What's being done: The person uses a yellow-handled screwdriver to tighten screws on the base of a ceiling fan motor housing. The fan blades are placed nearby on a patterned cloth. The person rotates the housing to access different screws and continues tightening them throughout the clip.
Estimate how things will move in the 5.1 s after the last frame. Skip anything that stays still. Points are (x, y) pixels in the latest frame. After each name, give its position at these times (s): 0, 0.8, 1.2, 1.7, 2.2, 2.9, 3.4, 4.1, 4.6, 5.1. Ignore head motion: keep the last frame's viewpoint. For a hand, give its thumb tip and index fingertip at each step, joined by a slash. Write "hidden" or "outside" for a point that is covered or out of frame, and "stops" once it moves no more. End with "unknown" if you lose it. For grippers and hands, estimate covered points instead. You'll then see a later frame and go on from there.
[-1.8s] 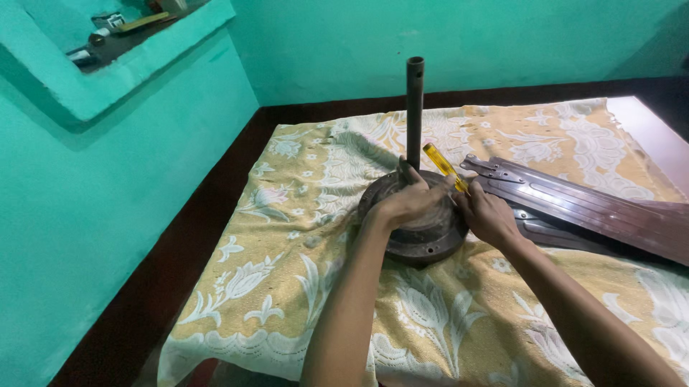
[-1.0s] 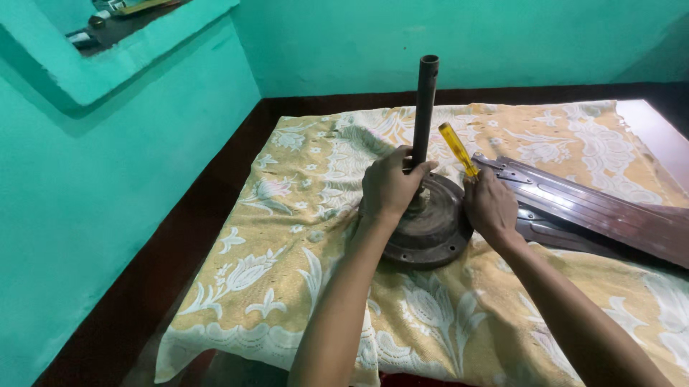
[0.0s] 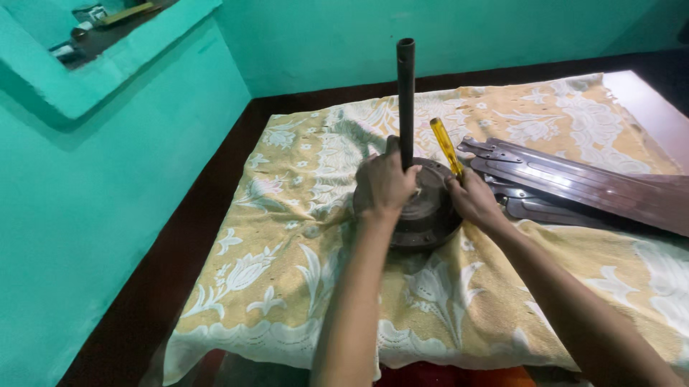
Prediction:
yellow-handled screwdriver: (456, 169) (485, 123) (503, 129) (486, 132) (477, 135) (473, 139) (487, 137) (482, 141) (484, 143) (471, 134)
left hand: (420, 162)/(407, 149) (408, 164)/(388, 160) (410, 166)/(391, 161) (410, 164)/(391, 157) (411, 164)/(385, 155) (491, 105)/(478, 88) (497, 105)/(495, 94) (489, 118)/(493, 102) (493, 124)/(495, 104) (486, 124)/(488, 105)
right hand: (451, 178)/(458, 180) (477, 134)/(468, 136) (484, 144)/(483, 146) (471, 146)/(473, 145) (462, 150)/(468, 149) (494, 128)/(507, 97) (494, 86)/(486, 77) (487, 93)/(487, 80) (485, 91)/(486, 81) (481, 92)/(480, 83)

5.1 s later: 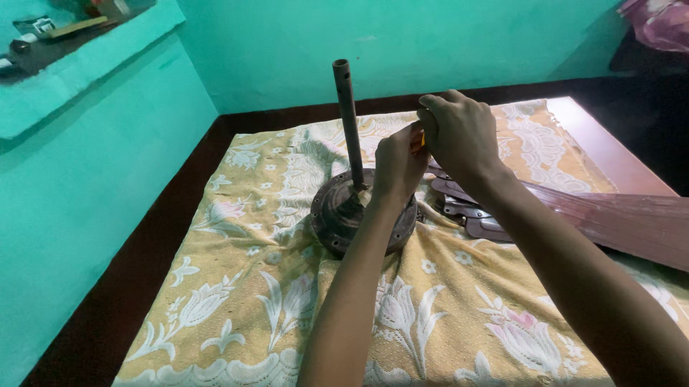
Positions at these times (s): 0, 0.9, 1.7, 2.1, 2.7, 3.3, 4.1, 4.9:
yellow-handled screwdriver: (418, 148) (429, 151) (425, 157) (432, 143) (418, 145) (403, 140) (393, 154) hidden
left hand: (432, 139)/(432, 121) (445, 150)/(438, 134) (433, 149)/(433, 136) (435, 139)/(439, 128) (408, 168)/(396, 137) (369, 181)/(360, 177) (388, 191)/(351, 168) (389, 193)/(355, 176)
right hand: (422, 109)/(422, 100) (430, 124)/(424, 115) (417, 117)/(418, 105) (442, 99)/(438, 114) (424, 74)/(427, 103) (399, 79)/(410, 105) (385, 103)/(390, 126) (413, 191)/(414, 187)

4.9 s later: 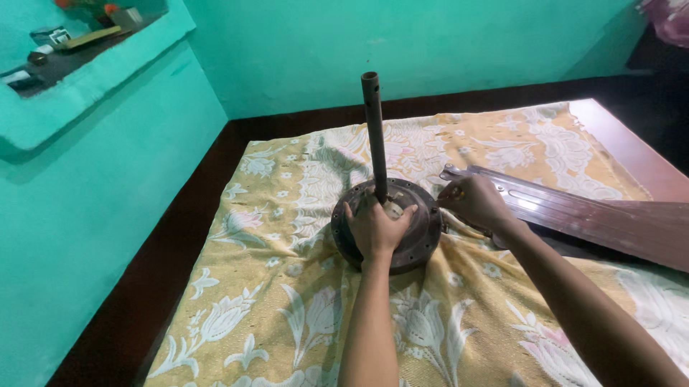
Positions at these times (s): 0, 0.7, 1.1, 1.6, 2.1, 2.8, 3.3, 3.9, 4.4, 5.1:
yellow-handled screwdriver: hidden hidden (472, 159) (459, 161) (455, 162) (455, 163) (454, 165) (451, 167) (453, 166) (458, 166)
left hand: (416, 205)/(379, 188) (416, 209)/(379, 189) (423, 209)/(364, 179) stops
right hand: (439, 203)/(440, 198) (433, 202)/(439, 201) (467, 131)/(474, 110) (461, 128)/(470, 108) (458, 120)/(458, 112) (463, 121)/(463, 113) (466, 121)/(466, 113) (458, 124)/(457, 116) (460, 123)/(460, 115) (473, 106)/(466, 113)

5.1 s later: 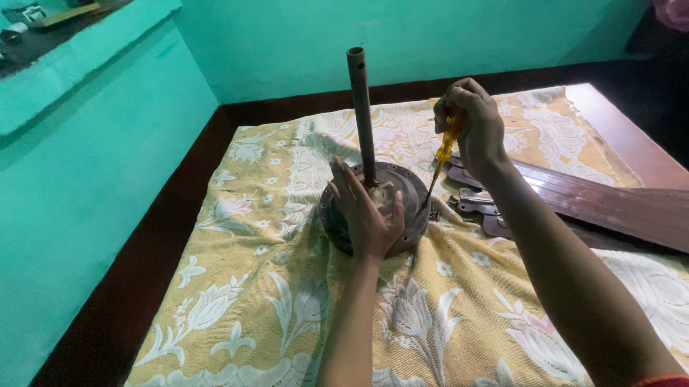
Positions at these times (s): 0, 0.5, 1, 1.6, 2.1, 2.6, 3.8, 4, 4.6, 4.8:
yellow-handled screwdriver: (444, 153) (456, 157) (396, 182) (428, 174) (428, 169) (417, 168) (427, 169) (426, 168) (421, 164) (421, 158)
left hand: (402, 194)/(351, 165) (395, 178)/(362, 164) (394, 187)/(372, 171) stops
right hand: (460, 91)/(452, 98) (487, 94)/(486, 114) (370, 141)/(379, 157) (440, 126)/(443, 127) (450, 116)/(442, 113) (414, 120)/(433, 94) (417, 127)/(434, 107) (428, 132)/(433, 98) (395, 155)/(417, 106) (410, 142)/(421, 92)

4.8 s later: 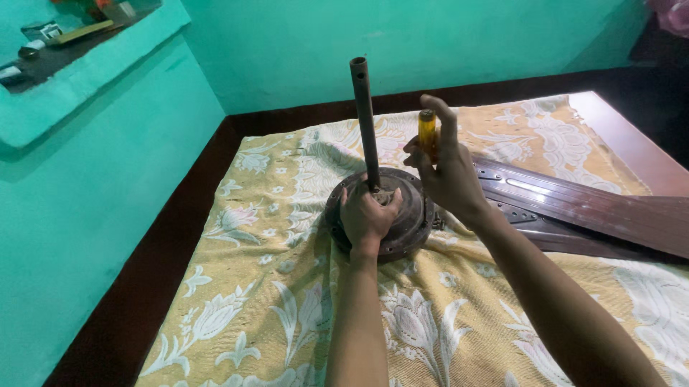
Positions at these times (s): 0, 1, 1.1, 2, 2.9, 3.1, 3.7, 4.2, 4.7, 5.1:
yellow-handled screwdriver: (427, 163) (444, 210) (446, 212) (462, 215) (451, 206) (474, 183) (470, 186) (453, 215) (487, 218) (508, 239)
left hand: (398, 190)/(374, 176) (397, 188)/(373, 177) (397, 188)/(373, 176) (396, 187)/(372, 176) (398, 186)/(375, 176) (397, 187)/(375, 175) (398, 183)/(375, 174) (393, 184)/(375, 174) (407, 202)/(361, 184) (390, 196)/(353, 189)
right hand: (417, 147)/(428, 98) (426, 219)/(425, 208) (425, 225)/(435, 219) (425, 224)/(424, 216) (441, 211)/(447, 216) (465, 196)/(467, 193) (451, 192)/(456, 192) (410, 215)/(411, 202) (446, 217)/(453, 204) (435, 246)/(442, 222)

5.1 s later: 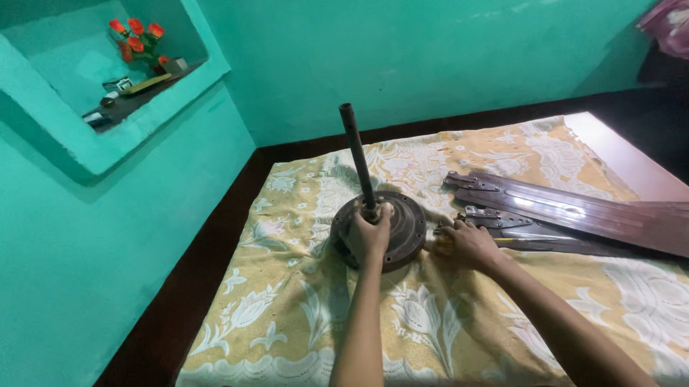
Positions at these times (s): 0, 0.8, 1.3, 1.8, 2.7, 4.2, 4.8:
yellow-handled screwdriver: (490, 242) (480, 250) (480, 250) (480, 250) (480, 250) (485, 207) (489, 214)
left hand: (388, 208)/(358, 203) (397, 217)/(376, 201) (404, 211)/(368, 204) (399, 211)/(366, 204) (400, 215)/(368, 203) (395, 213)/(363, 202) (374, 201)/(358, 206)
right hand: (432, 253)/(439, 232) (434, 223)/(433, 228) (468, 201)/(467, 198) (477, 204)/(493, 188) (480, 246)/(470, 209) (500, 213)/(501, 208) (498, 225)/(489, 214)

